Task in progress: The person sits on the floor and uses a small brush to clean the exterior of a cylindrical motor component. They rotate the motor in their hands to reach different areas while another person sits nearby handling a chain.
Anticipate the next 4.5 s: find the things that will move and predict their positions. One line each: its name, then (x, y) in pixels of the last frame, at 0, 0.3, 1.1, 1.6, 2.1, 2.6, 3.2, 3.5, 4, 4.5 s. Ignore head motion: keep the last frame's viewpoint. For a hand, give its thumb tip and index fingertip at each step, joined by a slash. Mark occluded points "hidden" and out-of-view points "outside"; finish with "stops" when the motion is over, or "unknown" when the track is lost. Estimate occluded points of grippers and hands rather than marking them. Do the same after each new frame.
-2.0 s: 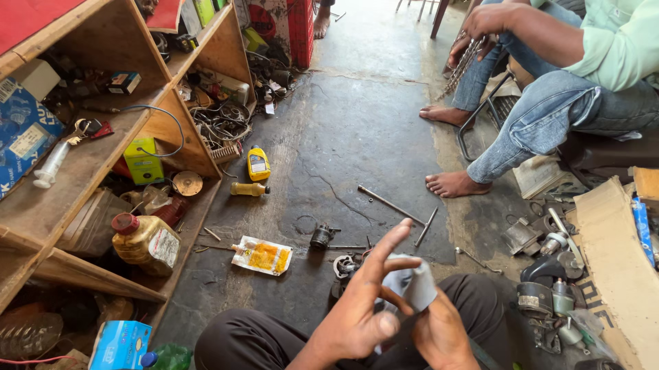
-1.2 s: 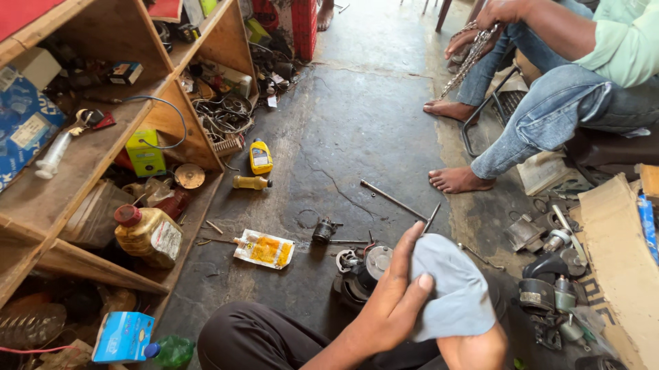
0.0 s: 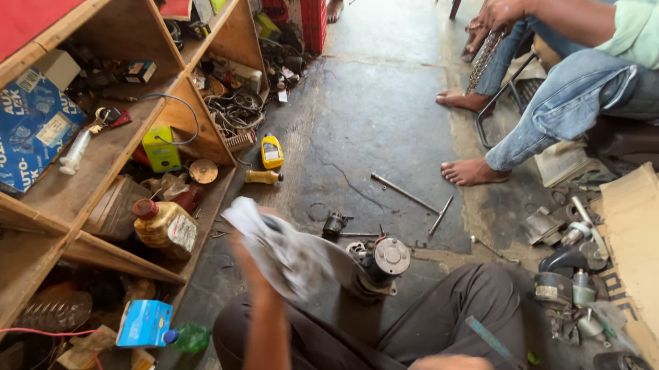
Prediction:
grey cloth rag: (280, 252) (241, 226) (279, 263) stops
flat blue hacksaw blade: (490, 339) (487, 340) (409, 283) (397, 267) (399, 264) (397, 257) (396, 259) (404, 266) (410, 257) (417, 243)
left hand: (274, 220)/(278, 214) (241, 228)/(230, 226) (371, 282)/(378, 240) (383, 288)/(384, 237) (380, 285)/(381, 237) (382, 282)/(381, 236) (383, 281)/(378, 235) (379, 283)/(380, 234) (331, 257)/(336, 195) (264, 298)/(202, 289)
right hand: (469, 343)/(474, 324) (490, 361)/(496, 338) (416, 300)/(413, 274) (401, 296)/(397, 279) (395, 295)/(391, 276) (392, 290)/(390, 271) stops

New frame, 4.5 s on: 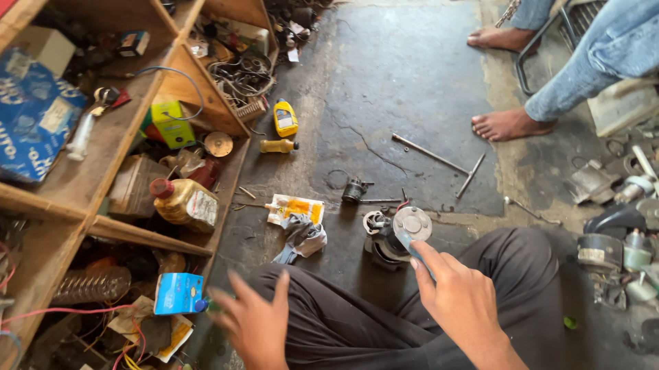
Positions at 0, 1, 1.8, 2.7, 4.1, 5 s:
flat blue hacksaw blade: (414, 251) (411, 249) (431, 251) (411, 247) (409, 245) (416, 248)
left hand: (286, 273)/(225, 266) (306, 264)/(297, 260) (339, 264)/(326, 241) (419, 246)/(360, 211) (418, 241)/(362, 212) (424, 244)/(363, 213)
right hand: (415, 262)/(417, 242) (418, 266)/(421, 246) (442, 266)/(442, 252) (414, 259)/(411, 240) stops

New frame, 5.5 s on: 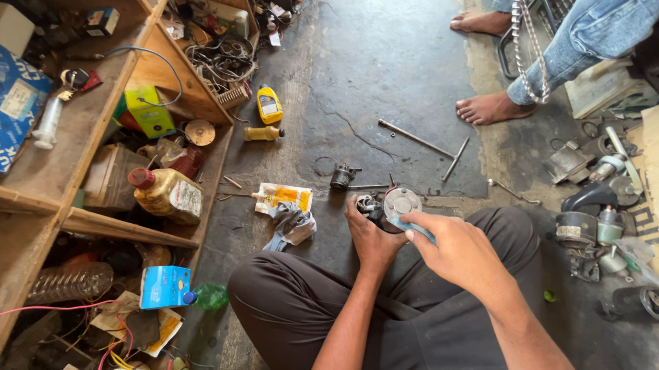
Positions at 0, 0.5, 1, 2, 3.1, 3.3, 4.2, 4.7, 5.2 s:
flat blue hacksaw blade: (411, 226) (408, 227) (408, 226) (405, 224) (419, 219) (415, 213) (423, 206) stops
right hand: (408, 234)/(403, 218) (407, 234)/(402, 217) (410, 236)/(405, 218) (407, 233)/(402, 220) (413, 221)/(411, 207) (413, 223)/(411, 206) (419, 211)/(422, 198) (420, 211)/(422, 197) (425, 212)/(426, 197)

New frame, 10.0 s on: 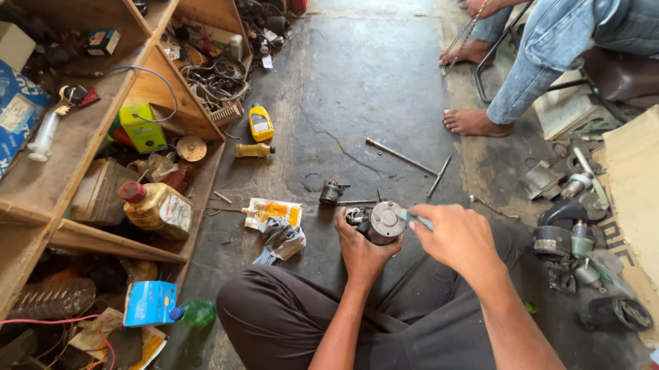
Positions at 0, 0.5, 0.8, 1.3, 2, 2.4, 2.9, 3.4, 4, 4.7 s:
right hand: (411, 223)/(410, 210) (414, 223)/(411, 211) (414, 227)/(413, 214) (424, 239)/(424, 224) (420, 237)/(418, 219) (421, 236)/(416, 218) (421, 236)/(416, 219) (419, 232)/(415, 213) (421, 231)/(414, 215) (423, 228)/(414, 215)

